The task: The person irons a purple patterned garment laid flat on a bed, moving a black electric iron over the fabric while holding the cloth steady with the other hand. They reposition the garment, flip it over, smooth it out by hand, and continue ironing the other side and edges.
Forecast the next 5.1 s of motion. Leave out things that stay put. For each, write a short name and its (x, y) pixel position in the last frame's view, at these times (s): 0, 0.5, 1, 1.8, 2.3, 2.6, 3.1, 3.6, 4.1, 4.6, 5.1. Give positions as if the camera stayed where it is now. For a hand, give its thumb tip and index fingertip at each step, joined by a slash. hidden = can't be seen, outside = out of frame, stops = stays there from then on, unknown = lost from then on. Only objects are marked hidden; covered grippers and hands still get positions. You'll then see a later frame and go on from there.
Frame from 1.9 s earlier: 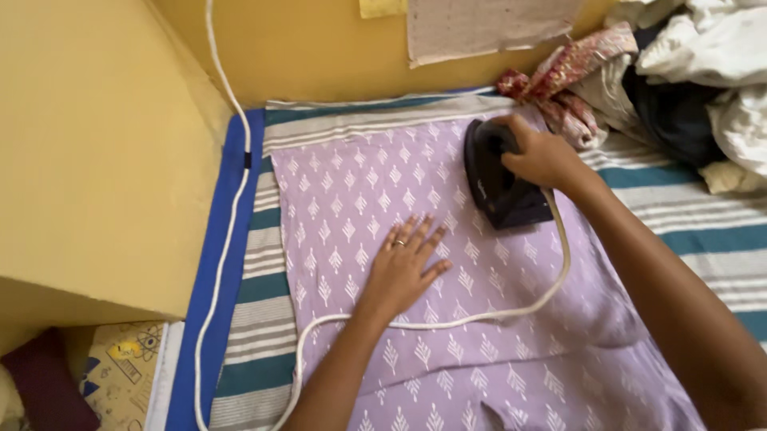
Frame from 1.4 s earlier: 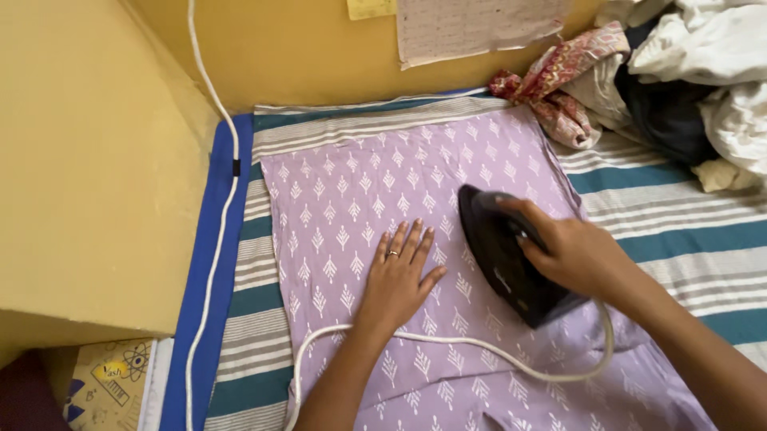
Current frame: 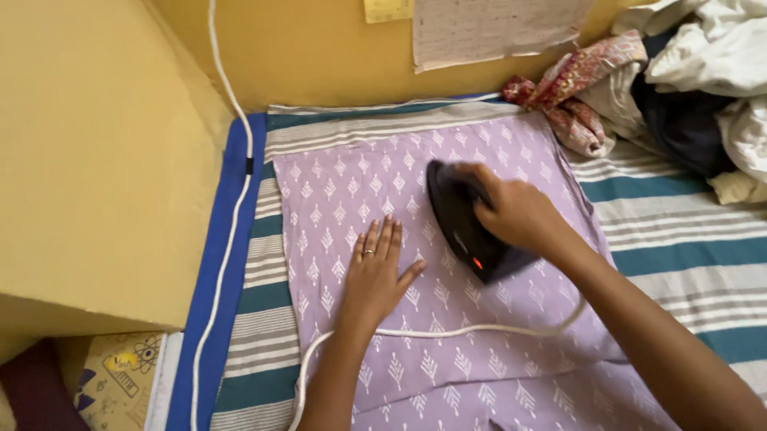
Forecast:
black electric iron: (477, 224) (453, 180) (494, 291) (435, 192) (453, 268) (441, 262) (437, 258) (406, 213) (394, 179) (393, 177) (391, 172)
left hand: (423, 264)/(395, 222) (418, 254)/(393, 218) (411, 248)/(387, 215) (392, 237)/(367, 210) (367, 207)/(360, 203) (389, 138)/(378, 135) (398, 145)/(384, 139) (359, 154)/(348, 148) (323, 167)/(304, 164) (306, 150)/(286, 145) (338, 175)/(322, 158)
right hand: (480, 208)/(463, 169) (449, 156)/(441, 119) (499, 280)/(473, 227) (429, 169)/(420, 131) (460, 255)/(434, 211) (447, 248)/(425, 205) (438, 251)/(419, 210) (404, 199)/(392, 161) (388, 156)/(377, 121) (387, 155)/(376, 119) (382, 147)/(371, 112)

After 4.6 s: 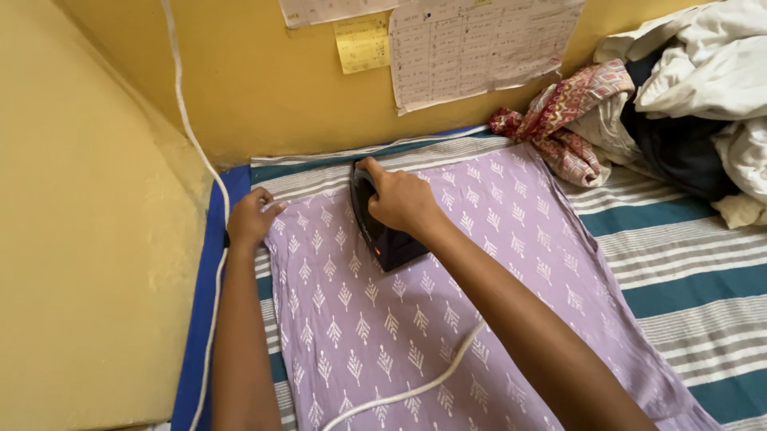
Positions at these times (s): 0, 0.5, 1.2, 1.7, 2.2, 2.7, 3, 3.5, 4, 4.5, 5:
black electric iron: (386, 219) (383, 212) (441, 323) (380, 242) (375, 236) (415, 344) (371, 273) (351, 224) (392, 335) (330, 248) (327, 249)
left hand: (295, 196)/(274, 193) (329, 220)/(311, 204) (339, 263)/(324, 239) (342, 269)/(321, 245) (325, 262)/(310, 242) (313, 259)/(307, 237) (309, 262)/(303, 240) (283, 264)/(273, 265) (278, 264)/(271, 264) (277, 270)/(263, 265) (274, 263)/(259, 259)
right hand: (378, 198)/(364, 161) (372, 188)/(358, 153) (439, 307)/(410, 263) (369, 218)/(353, 184) (358, 213)/(345, 177) (418, 331)/(383, 287) (363, 252)/(340, 220) (338, 203)/(322, 168) (395, 324)/(358, 282) (318, 226)/(294, 196) (313, 230)/(287, 195)

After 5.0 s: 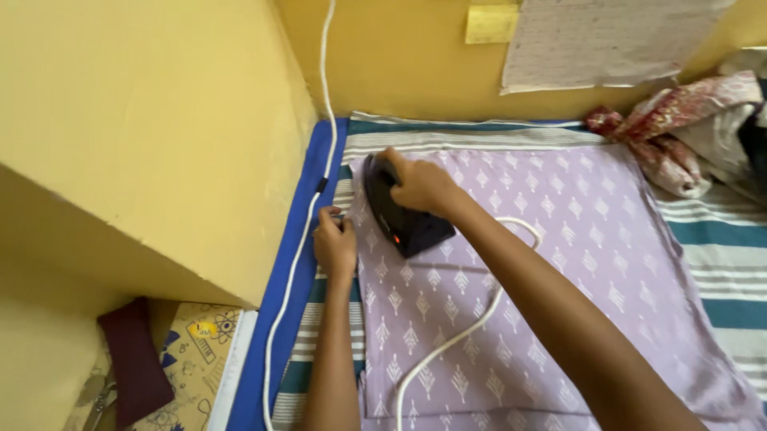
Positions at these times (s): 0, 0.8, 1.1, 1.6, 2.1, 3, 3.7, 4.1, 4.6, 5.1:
black electric iron: (403, 208) (394, 230) (378, 197) (406, 265) (409, 288) (417, 305) (392, 293) (445, 337) (420, 338) (452, 359)
left hand: (348, 214)/(336, 207) (344, 218)/(333, 208) (344, 218)/(334, 209) (344, 211)/(330, 200) (337, 211)/(328, 207) (322, 212)/(322, 213) (316, 206)/(315, 209) (364, 239)/(348, 244) (334, 215)/(334, 227) (352, 226)/(347, 230)
right hand: (395, 188)/(379, 151) (392, 210)/(369, 178) (368, 174)/(354, 143) (403, 247)/(373, 213) (410, 273)/(380, 239) (421, 297)/(379, 261) (391, 279)/(356, 246) (467, 332)/(407, 287) (436, 333)/(380, 295) (469, 352)/(422, 293)

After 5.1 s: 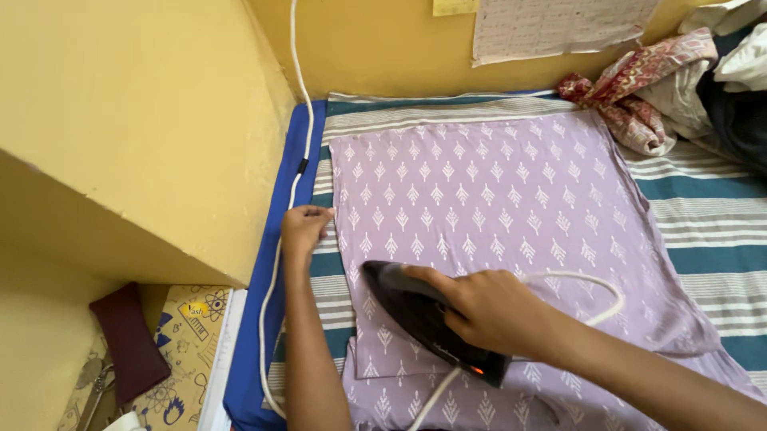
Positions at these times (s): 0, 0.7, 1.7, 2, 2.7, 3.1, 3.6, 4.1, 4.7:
black electric iron: (434, 320) (384, 260) (368, 198) (363, 174) (362, 182) (360, 175) (401, 279) (393, 206) (403, 212)
left hand: (336, 206)/(332, 211) (331, 204)/(332, 208) (329, 210)/(333, 213) (331, 206)/(334, 209) (331, 205)/(333, 210) (333, 202)/(335, 208) (330, 199)/(325, 202) (340, 201)/(338, 192) (343, 201)/(343, 183)
right hand: (450, 313)/(403, 261) (386, 245)/(360, 201) (359, 175)/(353, 141) (350, 152)/(344, 112) (351, 161)/(347, 124) (343, 152)/(344, 116) (404, 265)/(386, 216) (385, 181)/(386, 144) (391, 189)/(388, 150)

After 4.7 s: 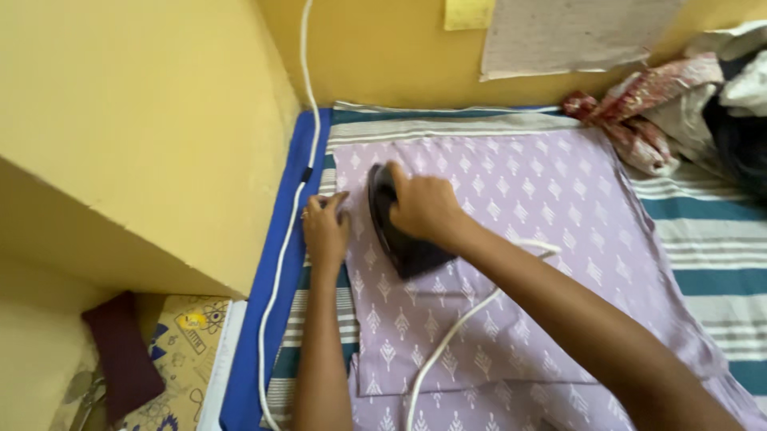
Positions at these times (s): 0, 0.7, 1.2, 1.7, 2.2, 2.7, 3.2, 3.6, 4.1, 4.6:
black electric iron: (407, 224) (426, 184) (440, 207) (480, 242) (463, 167) (530, 273) (503, 170) (524, 193) (576, 249) (552, 168)
left hand: (345, 210)/(345, 192) (384, 219)/(378, 198) (386, 218)/(372, 191) (375, 218)/(355, 190) (371, 216)/(354, 189) (371, 214)/(358, 194) (369, 214)/(355, 196) (371, 213)/(357, 193) (366, 216)/(351, 195) (363, 216)/(346, 194)
right hand: (396, 200)/(394, 161) (417, 160)/(420, 122) (430, 181)/(429, 143) (477, 219)/(477, 179) (456, 145)/(458, 108) (534, 255)/(526, 205) (505, 150)/(505, 113) (527, 174)/(523, 135) (587, 236)/(579, 187) (554, 153)/(551, 112)

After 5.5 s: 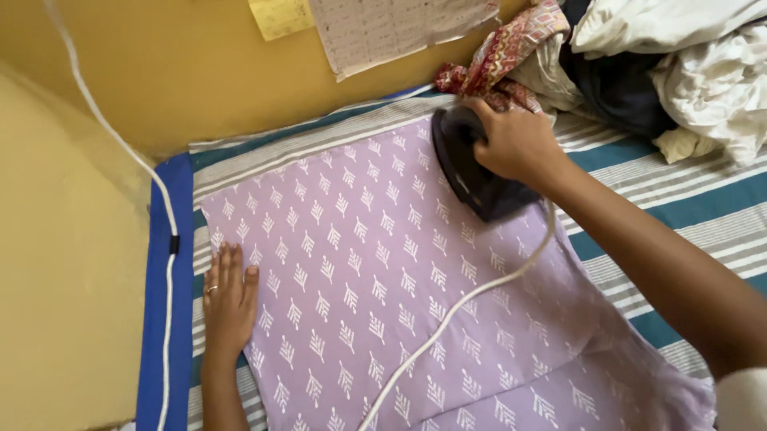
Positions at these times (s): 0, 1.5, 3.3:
black electric iron: (482, 164) (545, 99) (696, 226)
purple patterned garment: (413, 287) (413, 287) (419, 303)
left hand: (253, 269)/(235, 245) (258, 247)/(239, 223) unknown
right hand: (480, 145)/(470, 101) (565, 80)/(571, 28) (605, 335)/(603, 323)

